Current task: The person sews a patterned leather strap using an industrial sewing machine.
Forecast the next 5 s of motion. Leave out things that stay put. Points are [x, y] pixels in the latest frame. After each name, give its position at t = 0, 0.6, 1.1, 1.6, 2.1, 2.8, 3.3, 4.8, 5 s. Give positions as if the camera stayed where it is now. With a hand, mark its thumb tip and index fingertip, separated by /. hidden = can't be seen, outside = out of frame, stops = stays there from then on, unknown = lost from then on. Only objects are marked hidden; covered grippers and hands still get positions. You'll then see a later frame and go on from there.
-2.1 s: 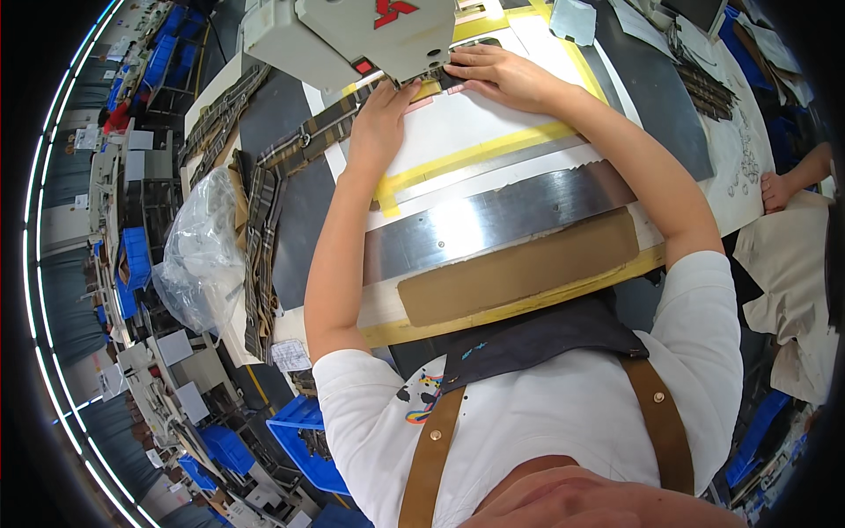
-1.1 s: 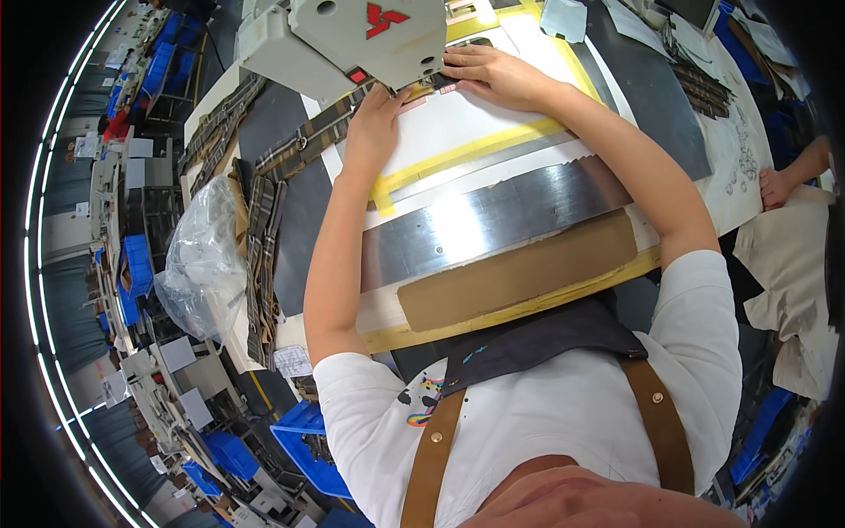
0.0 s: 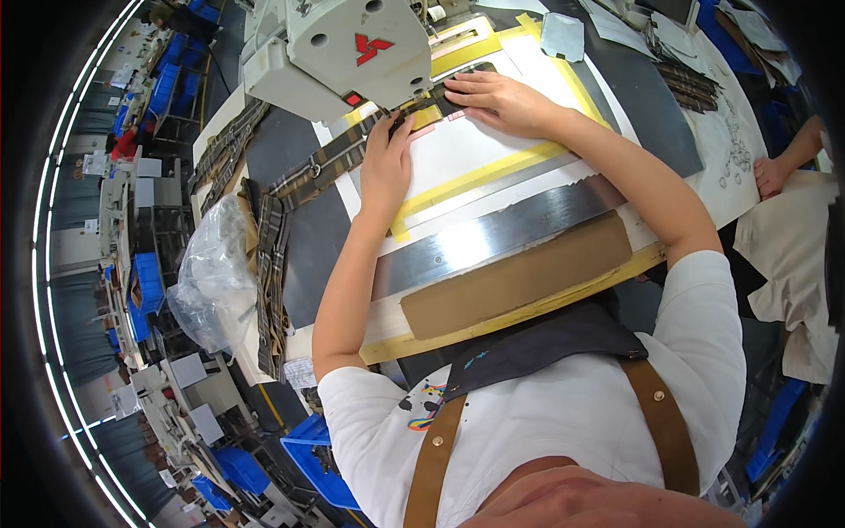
yellow taped template flap: [459, 37] [459, 37] [439, 61] [454, 93] stops
left hand: [406, 144]/[412, 119] [394, 144]/[402, 119] [399, 148]/[403, 124] [405, 142]/[410, 118] [402, 141]/[407, 118] [399, 143]/[403, 120] [396, 148]/[392, 131] [464, 188]/[465, 186] [375, 170]/[378, 170]
right hand: [468, 111]/[449, 94] [467, 110]/[455, 91] [455, 63]/[439, 42] [476, 130]/[460, 99] [473, 127]/[462, 100] [469, 131]/[457, 103] [463, 136]/[454, 106] [467, 196]/[465, 181] [407, 172]/[401, 155]

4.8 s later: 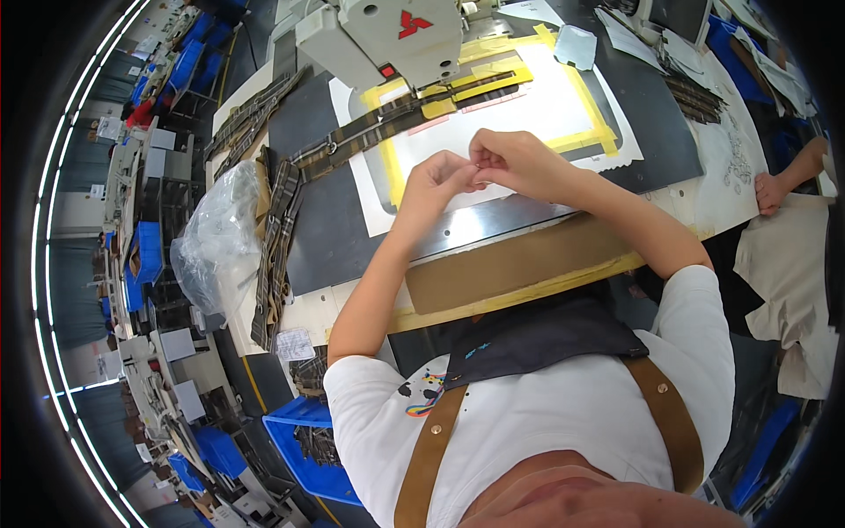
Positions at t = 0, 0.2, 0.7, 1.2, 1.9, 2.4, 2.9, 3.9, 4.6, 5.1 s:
brown plaid strap with metal buckle: [362, 133] [362, 133] [324, 157] [332, 150] [336, 147] [349, 137] [358, 133] stops
left hand: [478, 170]/[479, 170] [394, 149]/[396, 149] [371, 120]/[375, 119] [378, 117]/[382, 112] [380, 111]/[383, 104] [388, 110]/[396, 105] [423, 127]/[415, 102] [426, 132]/[433, 98] [431, 125]/[441, 102] [431, 120]/[440, 102]
right hand: [480, 177]/[479, 162] [426, 151]/[422, 135] [412, 119]/[391, 101] [412, 117]/[388, 96] [439, 130]/[426, 109] [456, 117]/[437, 102] [446, 112]/[430, 92] [448, 105]/[439, 95] [478, 89]/[463, 90] [482, 76]/[477, 76]

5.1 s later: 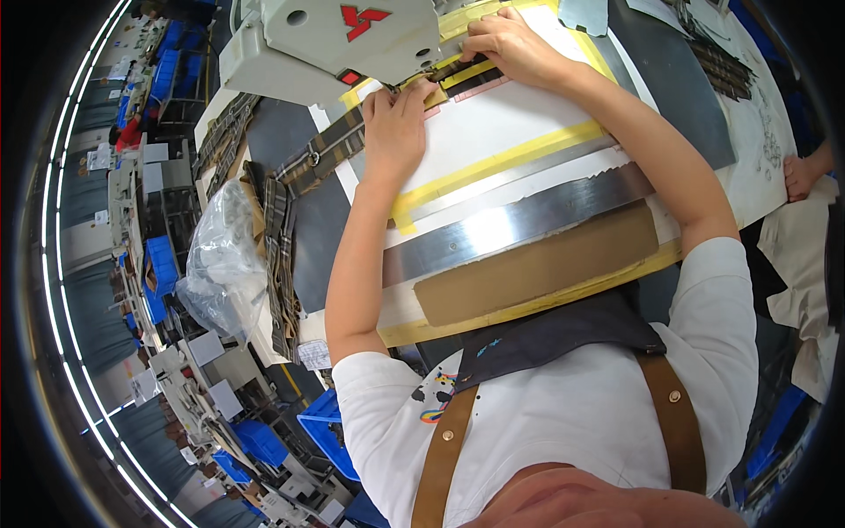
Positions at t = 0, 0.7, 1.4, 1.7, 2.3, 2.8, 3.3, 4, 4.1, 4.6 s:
yellow taped template flap: [463, 70] [467, 71] [469, 71] [470, 70] [475, 67] [473, 70] [470, 70] [478, 61] [479, 62] [473, 60]
left hand: [424, 108]/[432, 86] [419, 109]/[436, 81] [453, 114]/[448, 77] [457, 113]/[450, 77] stops
right hand: [478, 50]/[473, 50] [492, 59]/[479, 62] [491, 52]/[480, 59] [496, 53]/[484, 58] [507, 52]/[488, 50] [512, 79]/[478, 74] [489, 57]/[475, 52] [450, 64]/[436, 54] [454, 64]/[431, 53] [448, 62]/[427, 47]

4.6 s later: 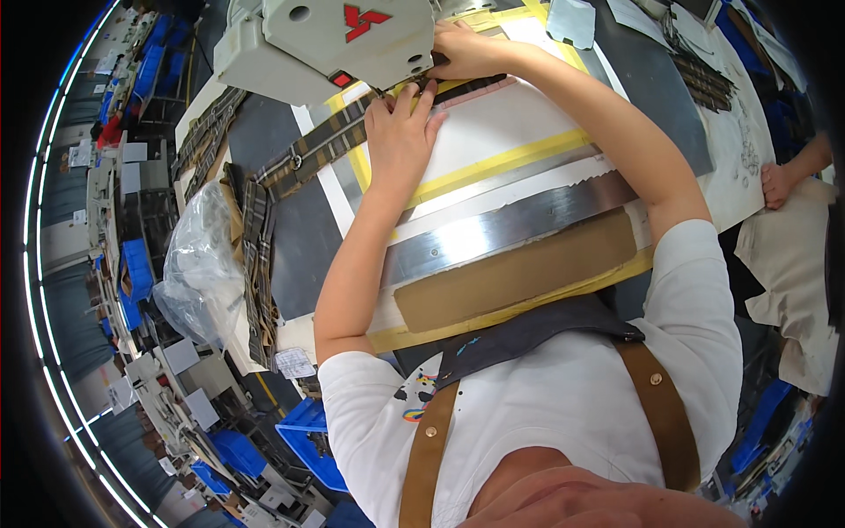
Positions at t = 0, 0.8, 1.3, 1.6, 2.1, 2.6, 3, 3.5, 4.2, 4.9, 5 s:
yellow taped template flap: [457, 69] [457, 69] [458, 74] [451, 76] [456, 81] [460, 80] [464, 78] [452, 92] stops
left hand: [442, 115]/[436, 85] [437, 116]/[435, 84] [441, 116]/[437, 85] [432, 118]/[430, 88] [443, 120]/[434, 87] [442, 122]/[440, 87] [447, 126]/[438, 89] [408, 122]/[424, 96] [399, 120]/[417, 101] [439, 126]/[430, 88] [438, 125]/[430, 88]
right hand: [433, 70]/[412, 55] [430, 75]/[426, 62] [427, 61]/[420, 47] [447, 60]/[446, 50] [512, 85]/[481, 71] [528, 96]/[497, 84] [531, 63]/[512, 59] [445, 77]/[449, 69] stops

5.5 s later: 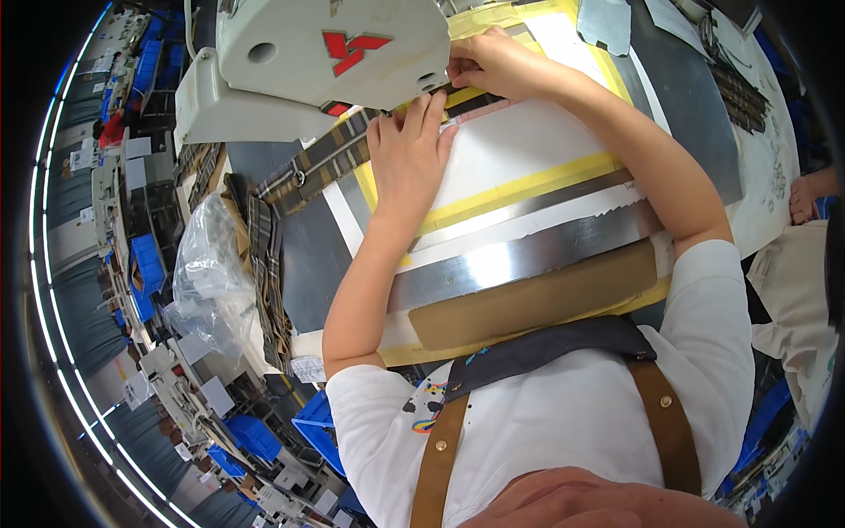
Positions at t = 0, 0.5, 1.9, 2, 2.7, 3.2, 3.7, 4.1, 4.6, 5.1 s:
yellow taped template flap: [465, 91] [472, 84] [479, 82] [481, 83] [481, 85] [482, 85] [485, 83] [481, 85] [468, 87] [464, 82]
right hand: [459, 79]/[451, 68] [490, 62]/[493, 56] [565, 66]/[529, 65] [575, 56]/[540, 54] [561, 81]/[540, 75] [581, 79]/[543, 67] [581, 80]/[541, 65] [559, 87]/[538, 72] [524, 98]/[493, 79] [494, 101]/[471, 87]

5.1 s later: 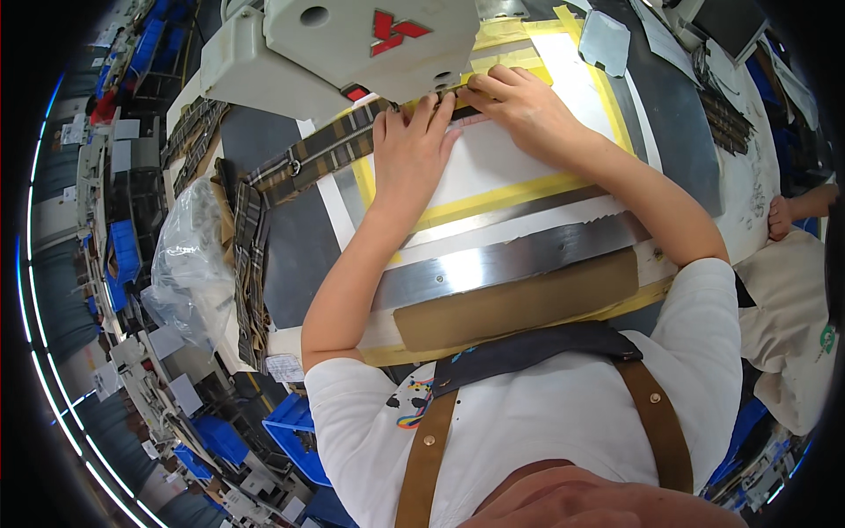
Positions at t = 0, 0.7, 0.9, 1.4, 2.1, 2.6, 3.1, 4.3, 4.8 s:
left hand: [453, 133]/[451, 96] [416, 133]/[435, 101] [413, 131]/[432, 105] [429, 130]/[440, 104] [407, 132]/[431, 102] [410, 137]/[444, 110] [408, 144]/[446, 109] [422, 139]/[445, 111] [420, 135]/[445, 106]
right hand: [493, 111]/[472, 95] [477, 117]/[460, 97] [475, 119]/[479, 106] [472, 119]/[478, 108] [473, 117]/[460, 97] [473, 121]/[461, 99] [470, 119]/[458, 101] [495, 112]/[458, 94] [500, 108]/[458, 90]

